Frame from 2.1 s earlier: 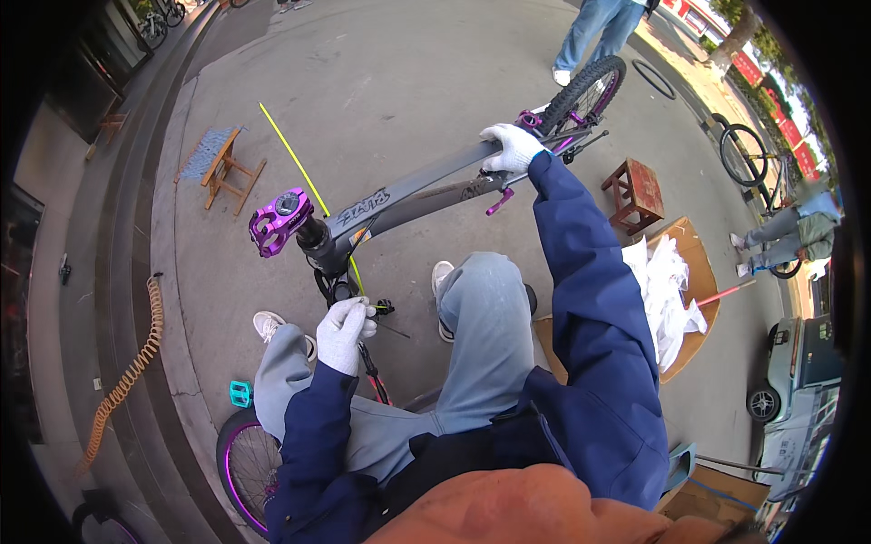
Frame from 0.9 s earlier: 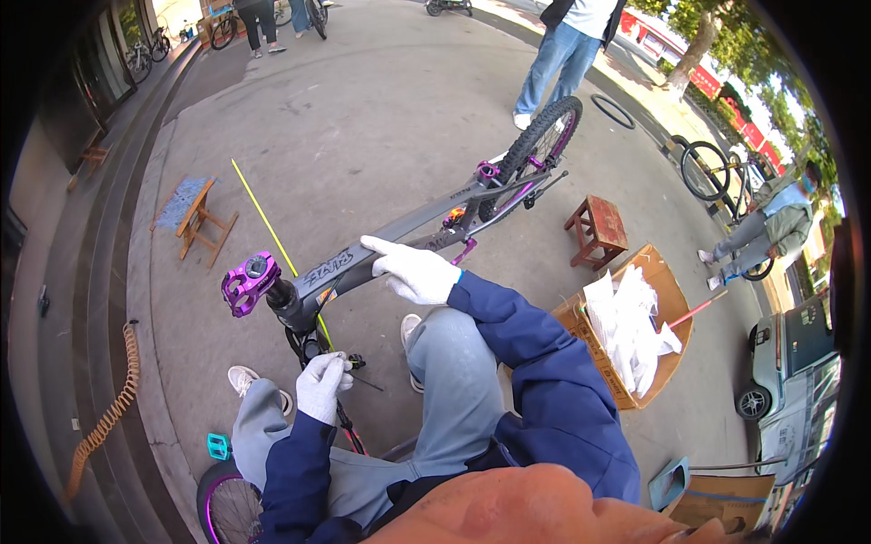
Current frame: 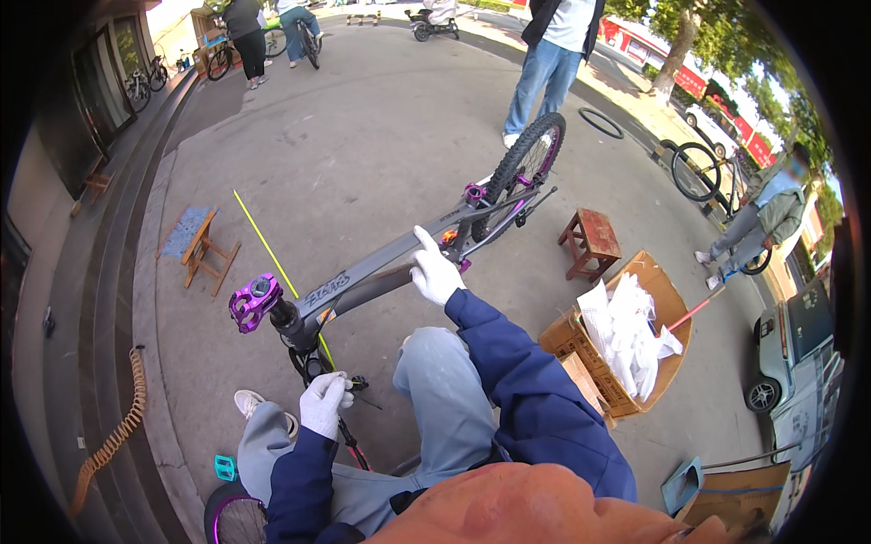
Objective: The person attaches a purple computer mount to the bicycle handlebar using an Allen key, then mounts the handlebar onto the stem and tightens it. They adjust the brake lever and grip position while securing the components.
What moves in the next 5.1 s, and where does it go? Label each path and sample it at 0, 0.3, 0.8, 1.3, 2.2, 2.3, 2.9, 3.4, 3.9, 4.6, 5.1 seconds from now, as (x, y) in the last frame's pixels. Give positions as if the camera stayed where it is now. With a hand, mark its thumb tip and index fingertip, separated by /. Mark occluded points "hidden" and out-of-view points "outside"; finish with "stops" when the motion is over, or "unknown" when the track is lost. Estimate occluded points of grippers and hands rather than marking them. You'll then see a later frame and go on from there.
long L-shaped metal Allen key: (355, 396) (353, 394) (352, 398) (353, 397) (355, 402) (356, 400) (360, 398) (361, 392) (326, 385) (232, 330) hidden
left hand: (337, 378)/(342, 375) (333, 379)/(339, 375) (336, 379)/(342, 376) (338, 379)/(343, 376) (346, 383)/(348, 382) (347, 382)/(350, 383) (353, 379)/(356, 381) (348, 376)/(351, 375) (318, 375)/(318, 368) (225, 318)/(221, 307) (243, 321)/(239, 307)
right hand: (417, 272)/(415, 262) (429, 260)/(435, 252) (429, 257)/(435, 249) (432, 255)/(436, 248) (194, 177)/(189, 124) (187, 174)/(181, 123) (193, 187)/(196, 129) (189, 189)/(188, 142) (259, 286)/(251, 280) stops

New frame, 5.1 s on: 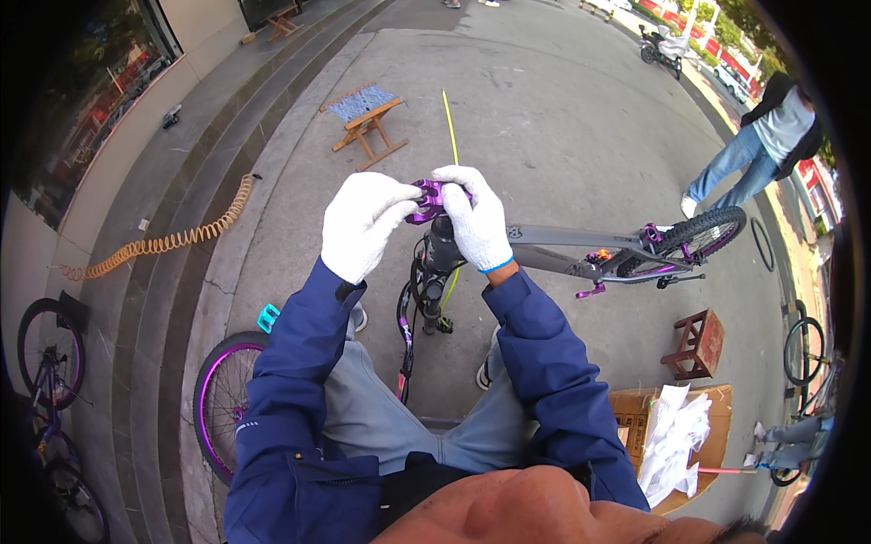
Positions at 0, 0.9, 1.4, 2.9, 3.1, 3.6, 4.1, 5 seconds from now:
left hand: (406, 210)/(412, 195) (406, 206)/(420, 187) (391, 203)/(409, 184) (396, 202)/(408, 185) (402, 198)/(412, 184) (411, 197)/(415, 185) (408, 198)/(410, 188) (417, 196)/(418, 187)
right hand: (446, 189)/(439, 176) (443, 187)/(436, 174) (575, 249)/(599, 222) (598, 258)/(606, 226) stops

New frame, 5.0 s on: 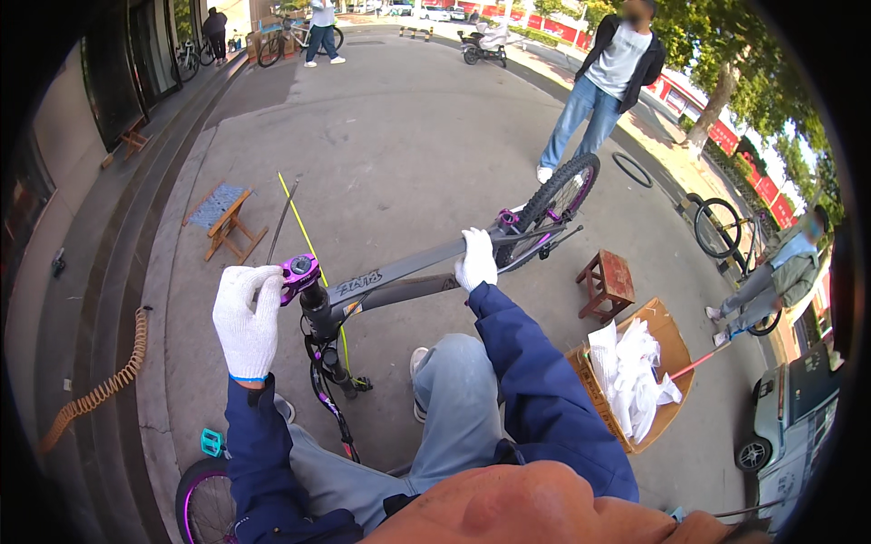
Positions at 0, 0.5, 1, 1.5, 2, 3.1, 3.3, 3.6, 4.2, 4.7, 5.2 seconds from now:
long L-shaped metal Allen key: (282, 222) (296, 340) (272, 346) (269, 299) hidden (286, 238) (281, 232) (273, 224) (257, 283) (261, 272) hidden
left hand: (275, 282)/(273, 273) (274, 305)/(270, 309) (262, 300)/(260, 302) (259, 293)/(257, 292) (260, 290)/(257, 290) (267, 292)/(267, 280) (261, 291)/(261, 286) (268, 288)/(267, 281) (260, 290)/(258, 282) (265, 275)/(264, 267) (266, 279)/(266, 264)

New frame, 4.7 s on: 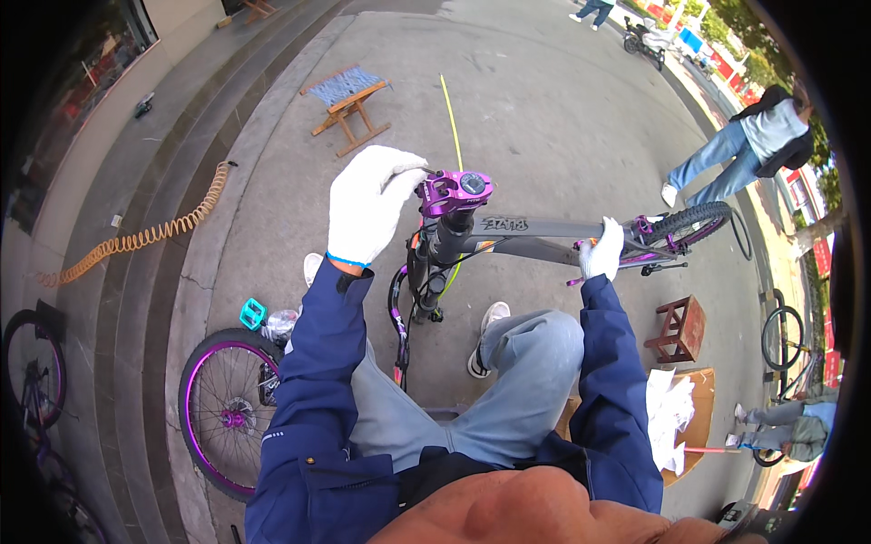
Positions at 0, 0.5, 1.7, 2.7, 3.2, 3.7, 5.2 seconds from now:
long L-shaped metal Allen key: (412, 170) hidden (467, 120) (391, 221) (411, 166) (470, 130) (388, 263)
left hand: (415, 175)/(418, 167) (414, 180)/(421, 164) (435, 170)/(436, 161) (419, 175)/(418, 162) (412, 172)/(414, 162) (415, 171)/(419, 162) (398, 224)/(404, 229)
right hand: (593, 241)/(607, 217) (590, 243)/(602, 216) (434, 209)/(448, 169) stops

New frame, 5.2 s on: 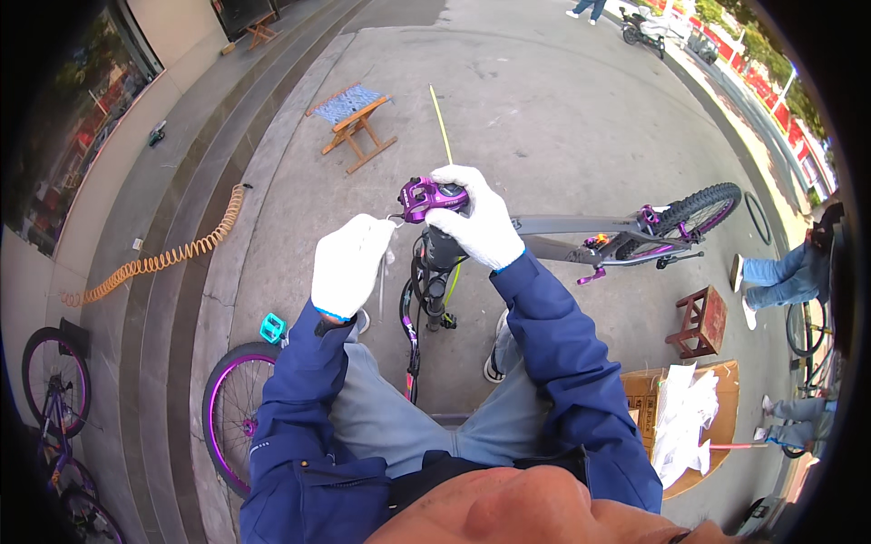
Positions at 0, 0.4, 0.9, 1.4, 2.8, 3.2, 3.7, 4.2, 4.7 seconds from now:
long L-shaped metal Allen key: (382, 269) (374, 254) (393, 222) (386, 214) (378, 206) (405, 158) (378, 247) (388, 149) (366, 197)
left hand: (388, 232)/(395, 237) (385, 218)/(382, 219) (386, 225)/(388, 216) (380, 218)/(380, 210) (390, 207)/(393, 204) (395, 197)/(396, 193) (381, 203)/(378, 198) (382, 199)/(383, 192) (367, 200)/(365, 198)

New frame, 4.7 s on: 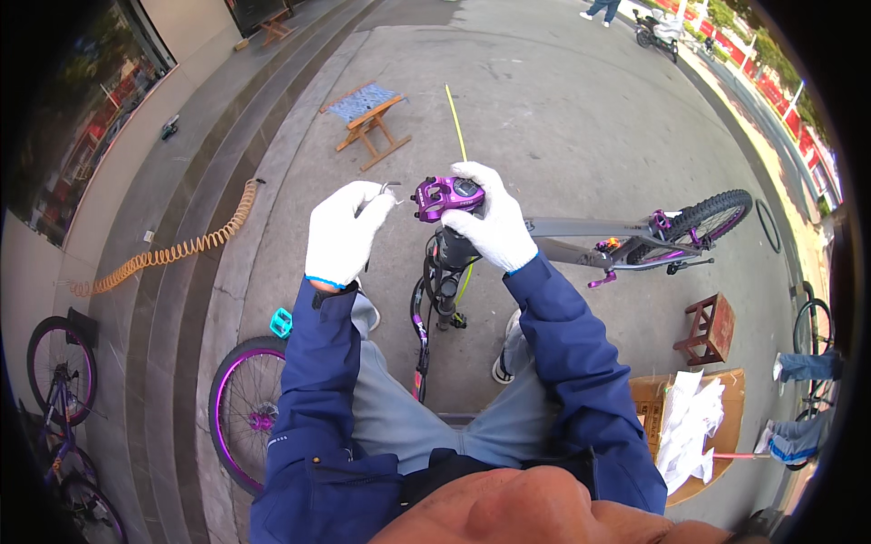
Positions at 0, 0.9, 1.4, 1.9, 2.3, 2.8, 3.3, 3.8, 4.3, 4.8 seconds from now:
long L-shaped metal Allen key: (381, 194) (375, 163) (370, 163) (386, 148) (382, 149) (385, 151) (389, 151) (393, 156) (395, 154) (386, 167)
left hand: (382, 198)/(380, 196) (353, 159)/(354, 143) (366, 158)/(368, 153) (374, 153)/(380, 137) (376, 150)/(386, 133) (367, 148)/(381, 129) (377, 150)/(384, 136) (374, 148)/(383, 136) (369, 151)/(378, 134) (367, 166)/(378, 147)
right hand: (442, 218)/(457, 170) (473, 198)/(465, 168) (405, 179)/(410, 157) (416, 173)/(411, 155) (413, 176)/(416, 157) (411, 187)/(410, 161) (416, 176)/(414, 160) (430, 178)/(430, 155) (435, 179)/(434, 155) (455, 146)/(448, 137)

